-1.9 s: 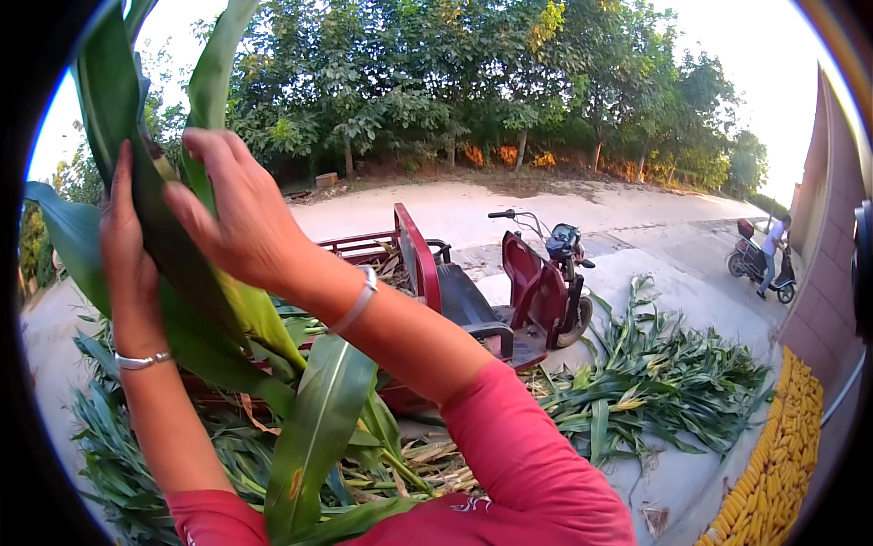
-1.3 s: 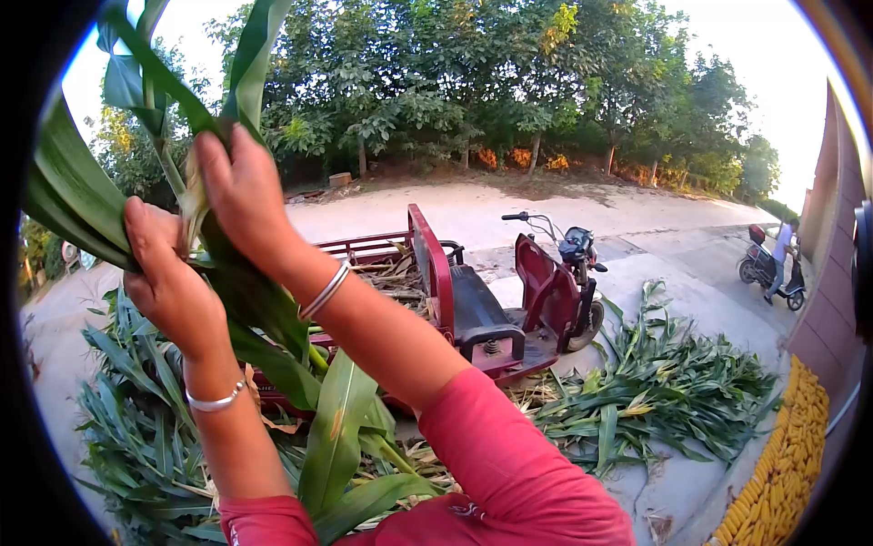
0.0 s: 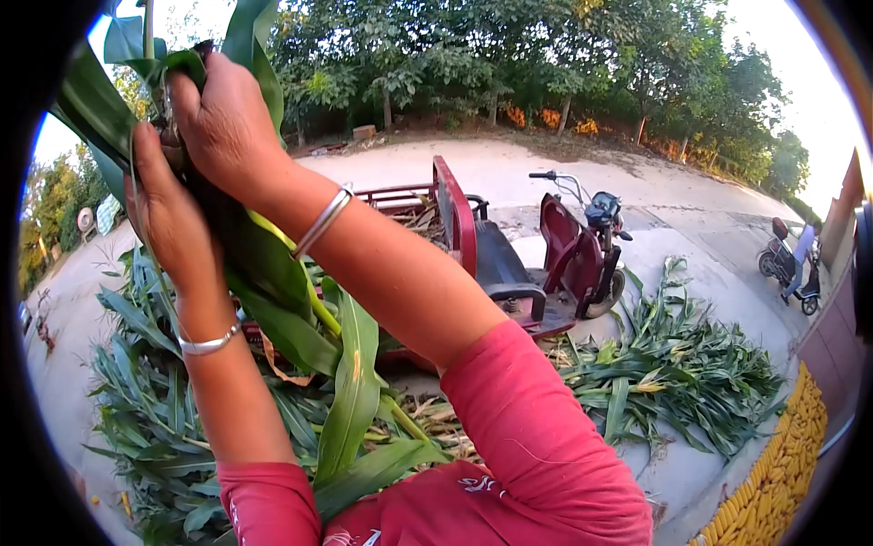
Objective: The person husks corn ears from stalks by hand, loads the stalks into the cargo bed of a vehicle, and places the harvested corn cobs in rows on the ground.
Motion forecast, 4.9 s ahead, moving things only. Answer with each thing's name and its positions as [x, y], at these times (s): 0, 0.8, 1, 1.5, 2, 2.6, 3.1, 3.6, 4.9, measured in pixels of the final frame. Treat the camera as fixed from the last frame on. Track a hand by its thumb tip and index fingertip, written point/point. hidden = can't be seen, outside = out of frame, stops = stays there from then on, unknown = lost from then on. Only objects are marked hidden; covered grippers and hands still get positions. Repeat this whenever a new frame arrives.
leafy corn stalk: [252, 232] [246, 326] [236, 316] [222, 338] [216, 318] [224, 353] [246, 360] [236, 330] [206, 359]
ear of corn: [205, 157] [217, 217] [197, 222] [203, 201] [183, 224] [137, 265] [151, 274] [167, 258] [145, 285]
left hand: [150, 134]/[181, 131] [249, 366]/[238, 353] [234, 369]/[233, 356] [191, 387]/[206, 371] [189, 421]/[192, 428] [118, 212]/[123, 218] [109, 222]/[119, 225] [132, 194]/[138, 197] [138, 187]/[138, 196]
right hand: [185, 85]/[199, 84] [184, 89]/[197, 99] [187, 83]/[173, 130] [254, 106]/[231, 118] [248, 134]/[230, 156] [224, 256]/[235, 292] [291, 367]/[305, 376] [204, 318]/[196, 246] [175, 341]/[193, 312]

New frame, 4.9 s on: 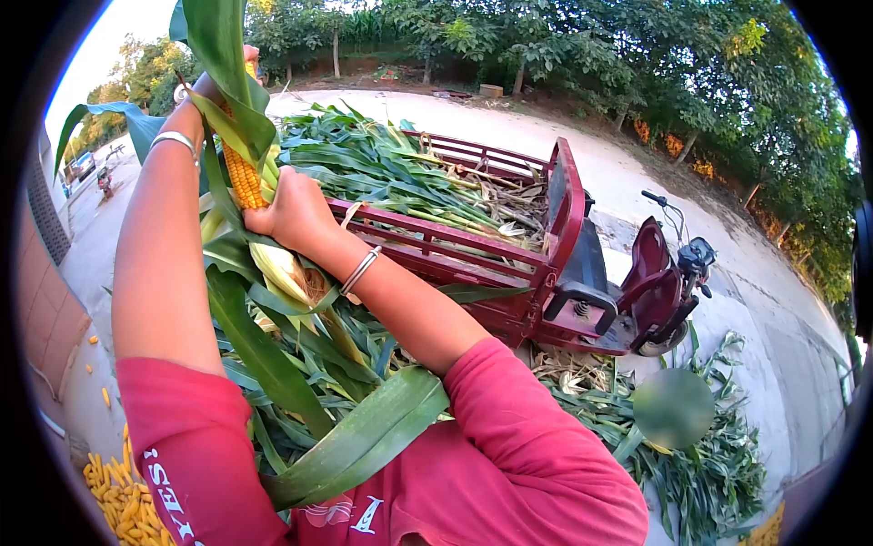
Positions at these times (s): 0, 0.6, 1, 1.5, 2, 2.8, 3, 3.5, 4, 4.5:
leafy corn stalk: [280, 246] [290, 216] [278, 213] [261, 230] [281, 212] [221, 229] [198, 249] [205, 304] [246, 269] [246, 269]
ear of corn: [239, 150] [247, 149] [248, 152] [237, 143] [234, 179] [161, 274] [163, 286] [178, 274] [343, 334] [375, 374]
pale corn husk: hidden hidden hidden hidden hidden hidden hidden hidden [346, 292] [351, 315]
left hand: [263, 52]/[260, 63] [233, 52]/[243, 57] [261, 70]/[246, 57] [269, 61]/[264, 74] [190, 109]/[189, 101] [191, 261]/[158, 258] [186, 267]/[159, 266] [181, 252]/[170, 249] [371, 370]/[371, 347] [345, 349]/[348, 329]
right hand: [252, 216]/[284, 194] [273, 211]/[297, 178] [269, 215]/[279, 173] [249, 224]/[264, 188] [274, 212]/[287, 180] [231, 214]/[236, 211] [210, 232]/[214, 230] [243, 291]/[247, 257] [343, 309]/[333, 320] [353, 347]/[339, 335]

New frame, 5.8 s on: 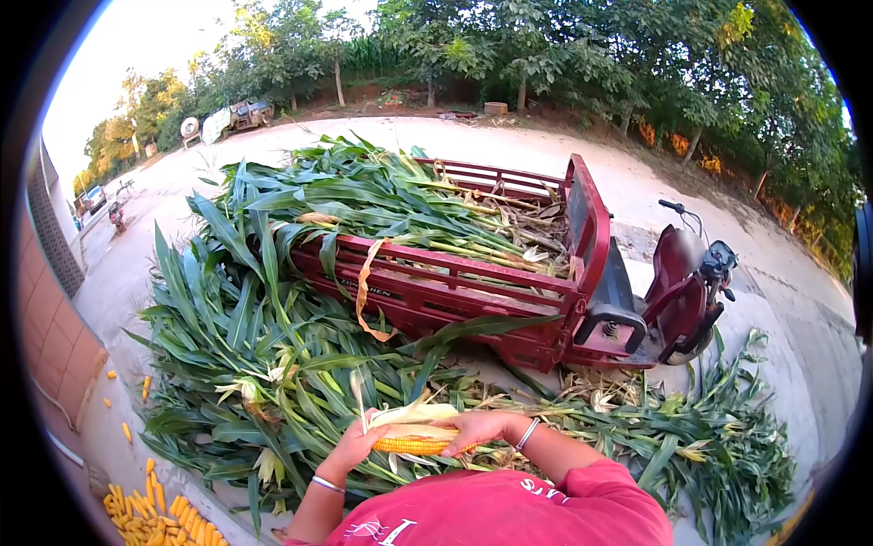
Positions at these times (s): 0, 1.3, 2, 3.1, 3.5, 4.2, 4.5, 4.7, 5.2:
ear of corn: [416, 441] [424, 401] [382, 485] hidden hidden hidden hidden hidden hidden
pale corn husk: [398, 414] [367, 387] [393, 461] stops
leafy corn stalk: hidden hidden hidden [404, 233] [404, 233] [422, 237] [427, 241] [428, 240] [405, 203]
ear of corn: [318, 218] [318, 218] [318, 218] [318, 218] [318, 218] [345, 210] [343, 213] [341, 210] [346, 181]
left hand: [389, 427]/[393, 418] [369, 402]/[366, 401] [379, 463]/[384, 469] [344, 418]/[346, 419] [408, 285]/[408, 284] [466, 246]/[466, 245] [464, 250]/[465, 247] [465, 250]/[465, 246] [444, 208]/[442, 204]
right hand: [447, 457]/[432, 440] [422, 418]/[421, 421] [457, 446]/[456, 445] [484, 286]/[489, 262] [501, 278]/[502, 266] stops

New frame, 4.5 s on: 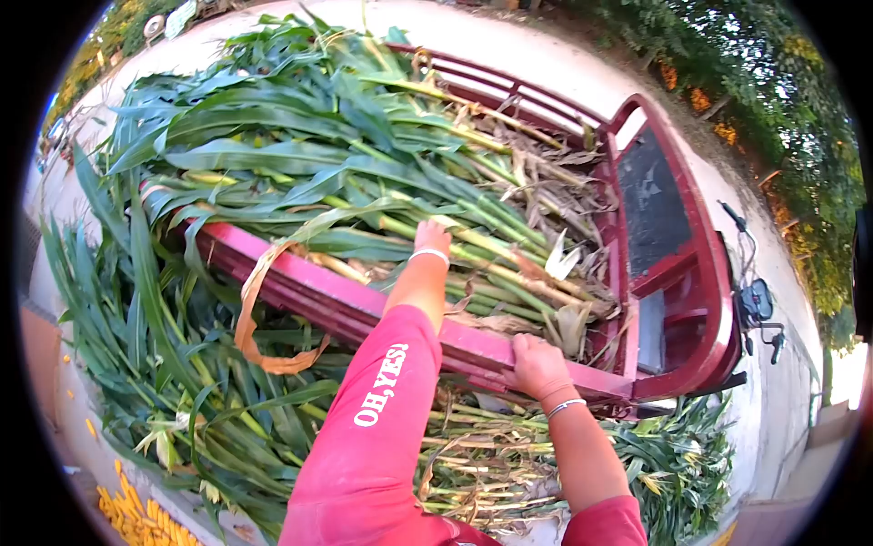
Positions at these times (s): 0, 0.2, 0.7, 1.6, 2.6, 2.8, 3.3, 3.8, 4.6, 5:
leafy corn stalk: [375, 216] [377, 217] [309, 178] outside outside outside outside hidden hidden hidden
ear of corn: [211, 179] [205, 177] [147, 165] outside [279, 521] [291, 523] hidden hidden hidden hidden
left hand: [444, 247]/[446, 237] [445, 250]/[447, 238] [407, 211]/[401, 202] outside [251, 515]/[232, 497] [240, 505]/[250, 489] unknown
right hand: [506, 368]/[521, 347] [506, 370]/[521, 347] [507, 372]/[523, 350] outside outside outside outside outside unknown

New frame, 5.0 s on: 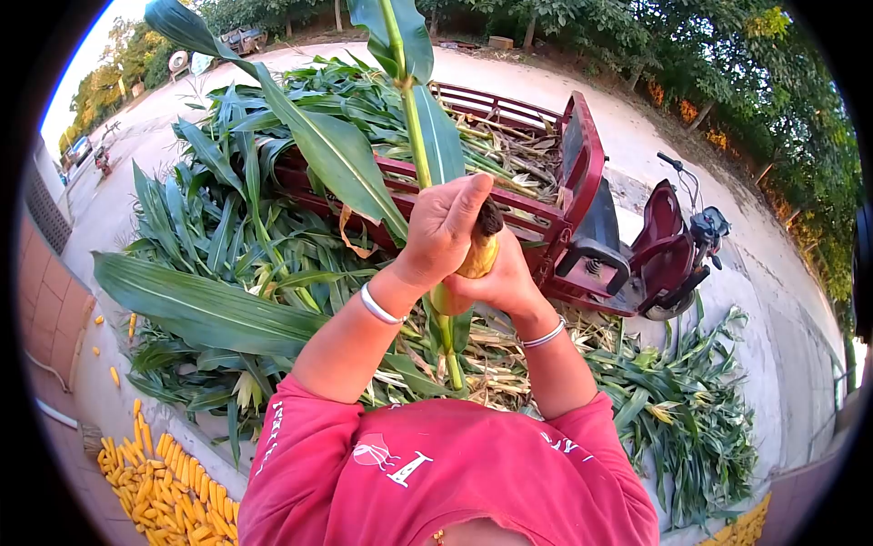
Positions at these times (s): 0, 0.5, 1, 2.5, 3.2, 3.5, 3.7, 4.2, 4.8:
leafy corn stalk: [430, 225] [465, 225] [436, 277] [403, 279] [433, 237] [443, 233] [445, 239] [460, 227] [426, 260]
ear of corn: [476, 253] [505, 252] [511, 250] [474, 249] [453, 277] [462, 281] [467, 287] [482, 289] [459, 287]
left hand: [482, 184]/[479, 224] [482, 186]/[504, 225] [481, 310]/[463, 331] [382, 348]/[375, 384] [480, 265]/[464, 231] [474, 269]/[477, 252] [468, 273]/[482, 263] [404, 235]/[439, 243] [440, 330]/[436, 334]
right hand: [448, 276]/[459, 222] [525, 229]/[527, 212] [563, 203]/[543, 211] [488, 269]/[484, 280] [474, 316]/[468, 317] [485, 320]/[478, 322] [487, 324]/[482, 323] [468, 313]/[455, 255] [469, 266]/[455, 267]

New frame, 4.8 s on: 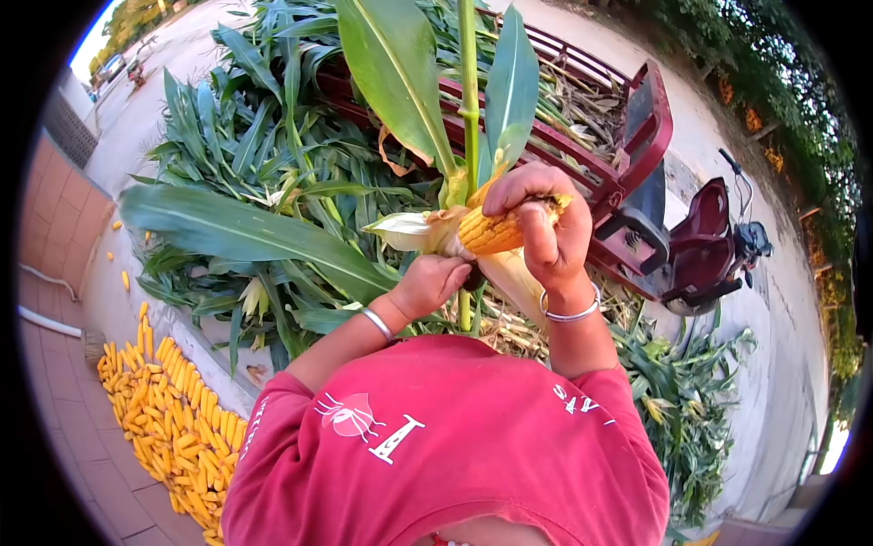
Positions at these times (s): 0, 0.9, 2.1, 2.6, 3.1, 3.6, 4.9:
leafy corn stalk: [472, 184] [433, 156] [416, 147] [420, 174] [407, 130] [302, 194] [305, 192]
ear of corn: [505, 225] [428, 196] [433, 173] [443, 157] [399, 134] [276, 107] [375, 248]
left hand: [469, 271]/[463, 274] [469, 218]/[446, 177] [470, 153]/[447, 147] [493, 116]/[473, 132] [452, 148]/[422, 118] [289, 76]/[285, 84] [364, 196]/[369, 187]
right hand: [533, 202]/[511, 200] [502, 191]/[492, 224] [405, 230]/[416, 192] [397, 215]/[408, 187] [400, 188]/[412, 142] [340, 172]/[344, 146] [366, 265]/[370, 232]

